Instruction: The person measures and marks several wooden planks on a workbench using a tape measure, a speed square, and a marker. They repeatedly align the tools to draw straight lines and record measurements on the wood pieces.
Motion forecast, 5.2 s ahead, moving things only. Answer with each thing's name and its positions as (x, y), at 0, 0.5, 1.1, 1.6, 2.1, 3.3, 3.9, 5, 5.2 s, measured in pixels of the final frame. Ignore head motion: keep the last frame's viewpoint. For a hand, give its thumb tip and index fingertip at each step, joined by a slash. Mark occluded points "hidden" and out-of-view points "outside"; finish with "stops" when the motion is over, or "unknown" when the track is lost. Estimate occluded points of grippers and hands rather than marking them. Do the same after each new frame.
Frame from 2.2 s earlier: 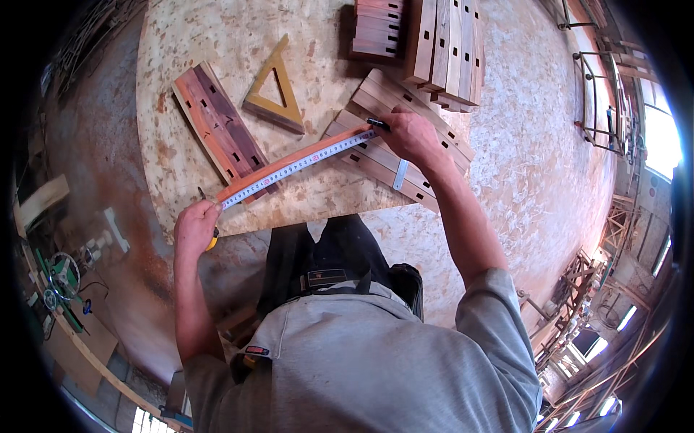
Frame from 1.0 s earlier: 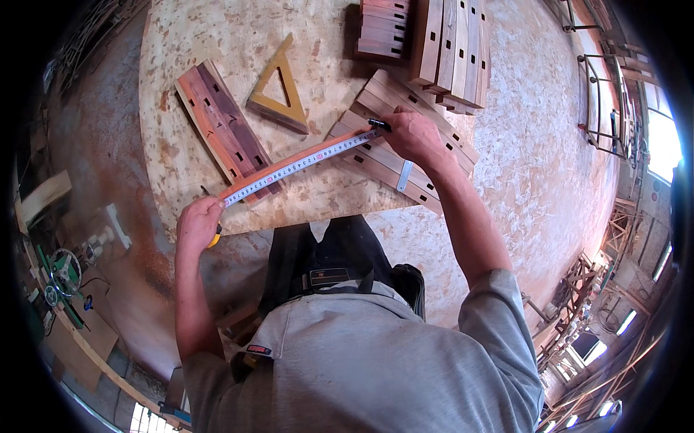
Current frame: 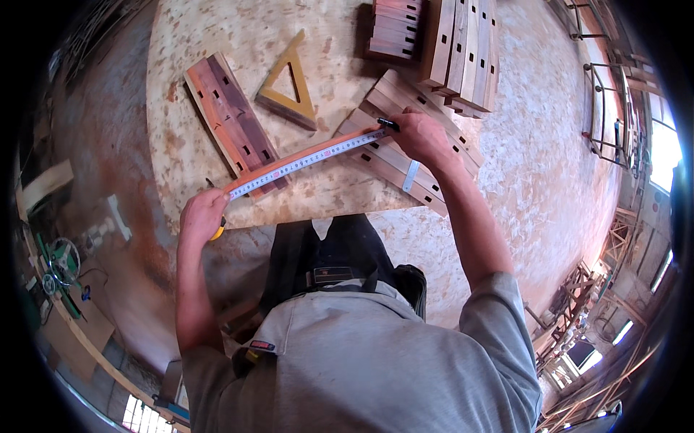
black marker: (389, 124) (394, 123) (397, 122) (397, 122) (403, 119) (393, 195) (389, 197) (358, 167) (353, 171)
right hand: (388, 129)/(392, 127) (393, 128)/(392, 125) (394, 128)/(394, 124) (394, 127)/(396, 124) (397, 123)/(399, 117) (386, 202)/(389, 198) (384, 205)/(386, 200) (357, 175)/(354, 163) (356, 177)/(351, 165)

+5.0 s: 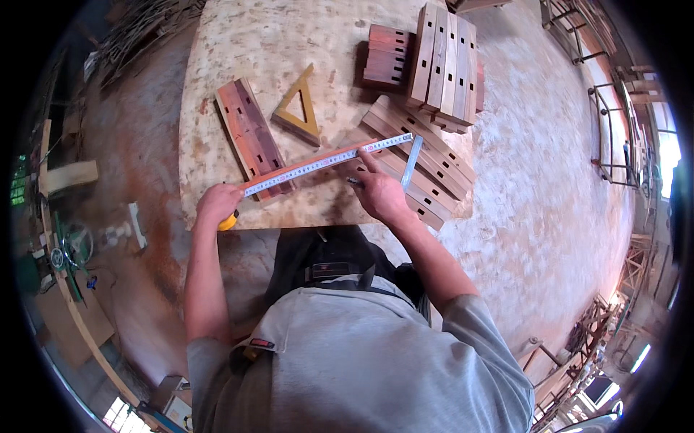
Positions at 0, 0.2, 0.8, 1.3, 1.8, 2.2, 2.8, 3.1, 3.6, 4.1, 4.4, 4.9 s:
right hand: (354, 189)/(352, 178) (354, 191)/(349, 180) (358, 194)/(354, 179) (368, 194)/(358, 171) stops

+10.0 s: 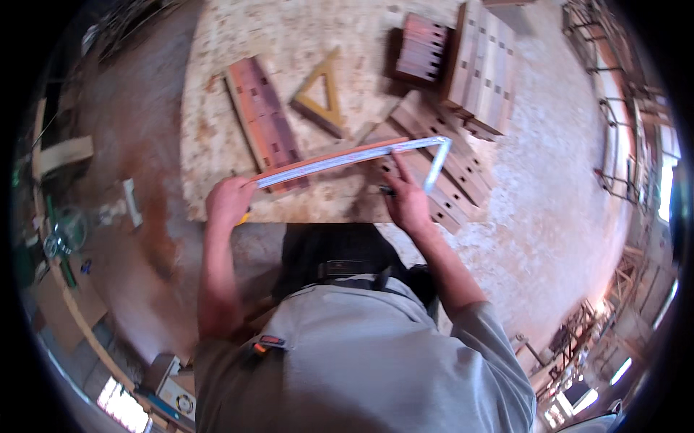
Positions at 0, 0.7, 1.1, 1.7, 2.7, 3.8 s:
black marker: (387, 191) (383, 191) (389, 190) (499, 182) (556, 313) (553, 319)
right hand: (386, 194)/(383, 175) (384, 195)/(381, 180) (388, 194)/(382, 170) (482, 169)/(465, 162) (594, 376)/(581, 370) (610, 377)/(579, 383)

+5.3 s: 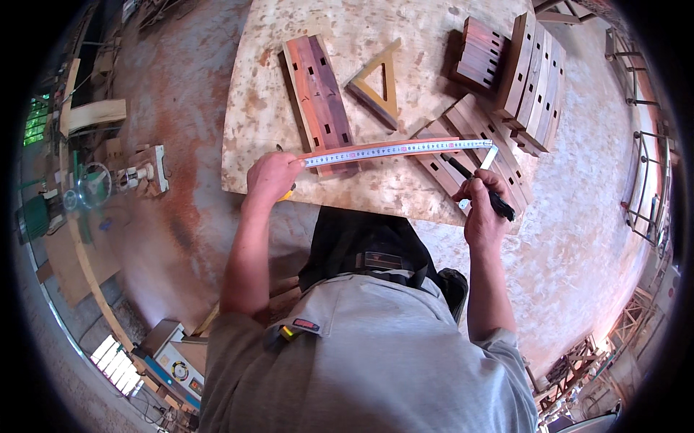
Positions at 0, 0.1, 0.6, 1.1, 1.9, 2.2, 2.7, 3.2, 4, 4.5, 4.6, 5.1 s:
black marker: (477, 185) (477, 184) (471, 187) (453, 179) (447, 172) stops
right hand: (473, 179)/(472, 173) (474, 178)/(470, 169) (456, 179)/(461, 165) (431, 189)/(445, 164) (427, 186)/(437, 158) (430, 186)/(440, 157) stops

